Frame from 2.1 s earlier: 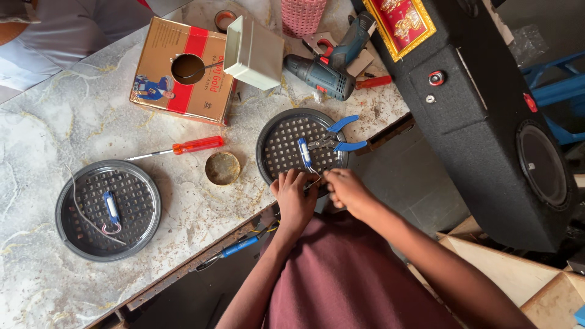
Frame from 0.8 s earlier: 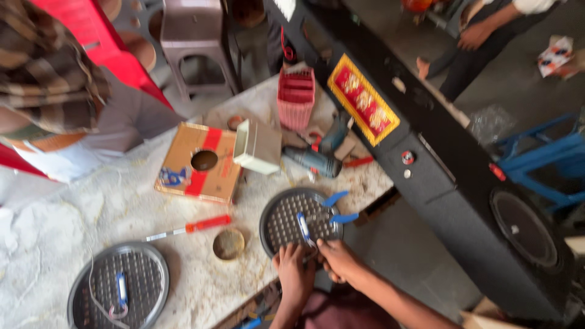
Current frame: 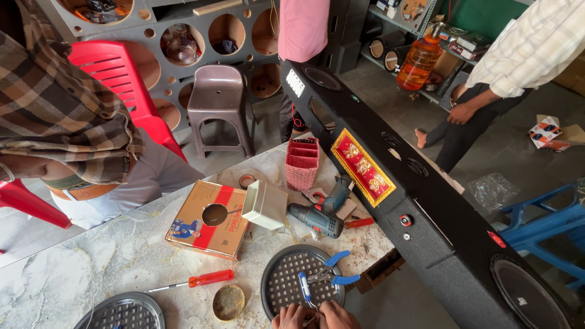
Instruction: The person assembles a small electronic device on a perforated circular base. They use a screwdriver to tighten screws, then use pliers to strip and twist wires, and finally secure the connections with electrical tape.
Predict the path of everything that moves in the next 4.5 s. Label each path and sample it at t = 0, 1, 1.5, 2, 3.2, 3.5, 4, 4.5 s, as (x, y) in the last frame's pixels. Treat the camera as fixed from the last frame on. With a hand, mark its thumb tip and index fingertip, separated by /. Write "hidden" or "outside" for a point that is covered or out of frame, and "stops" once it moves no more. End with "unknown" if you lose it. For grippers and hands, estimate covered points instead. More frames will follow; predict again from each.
left hand: (316, 318)/(312, 311) (311, 305)/(305, 311) (318, 318)/(312, 313) (315, 316)/(307, 304) (314, 317)/(309, 308) (312, 315)/(306, 308) (309, 302)/(290, 292) (308, 301)/(291, 292)
right hand: (320, 316)/(323, 310) (314, 305)/(312, 302) (319, 315)/(321, 314) (319, 317)/(317, 310) (316, 305)/(317, 300) (314, 301)/(317, 300) (308, 319)/(308, 320) (302, 319)/(306, 320)

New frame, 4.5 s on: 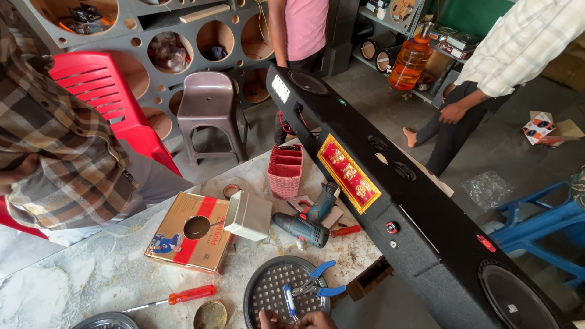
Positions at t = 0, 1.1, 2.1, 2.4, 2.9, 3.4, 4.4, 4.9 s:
roll of black electrical tape: (232, 191) (232, 191) (232, 191) (232, 191) (232, 191) (232, 191) (232, 191) (228, 179)
thin white wire leads: (297, 322) (295, 316) (294, 306) (293, 306) (300, 319) (303, 308) (292, 321) (292, 321)
left hand: (294, 305)/(277, 297) (295, 311)/(278, 305) (289, 307)/(275, 299) (287, 307)/(278, 302) (289, 316)/(292, 311) (301, 311)/(292, 296) (226, 174)/(219, 179) (220, 181)/(219, 178)
right hand: (289, 323)/(294, 325) (298, 317)/(295, 317) (298, 304)/(297, 311) (299, 304)/(299, 314) (302, 311)/(305, 322) (308, 304)/(309, 312) (353, 289)/(346, 292) (371, 302)/(368, 307)

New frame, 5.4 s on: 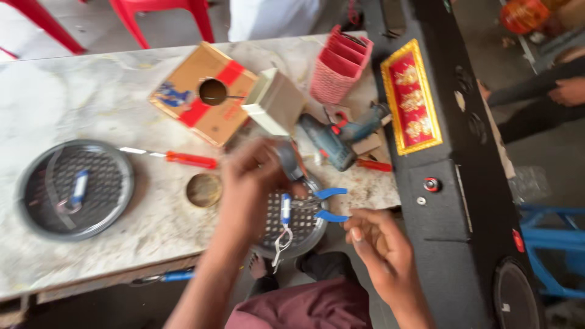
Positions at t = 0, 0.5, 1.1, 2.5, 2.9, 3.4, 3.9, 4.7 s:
roll of black electrical tape: (288, 162) (281, 255) (287, 259) hidden hidden (266, 177) stops
thin white wire leads: (281, 245) (281, 245) (281, 245) (281, 245) (281, 245) (286, 244) (291, 244) (291, 233)
left hand: (289, 170)/(283, 164) (264, 265)/(267, 249) (285, 314)/(282, 284) (316, 180)/(308, 170) (288, 171)/(281, 175) (297, 235)/(292, 232) (287, 231)/(295, 229) (285, 230)/(295, 224)
right hand: (354, 235)/(352, 213) (288, 295)/(311, 258) (311, 277)/(325, 250) (285, 203)/(289, 206) (336, 323)/outside (320, 234)/(326, 214) (308, 234)/(322, 228) (302, 231)/(315, 231)

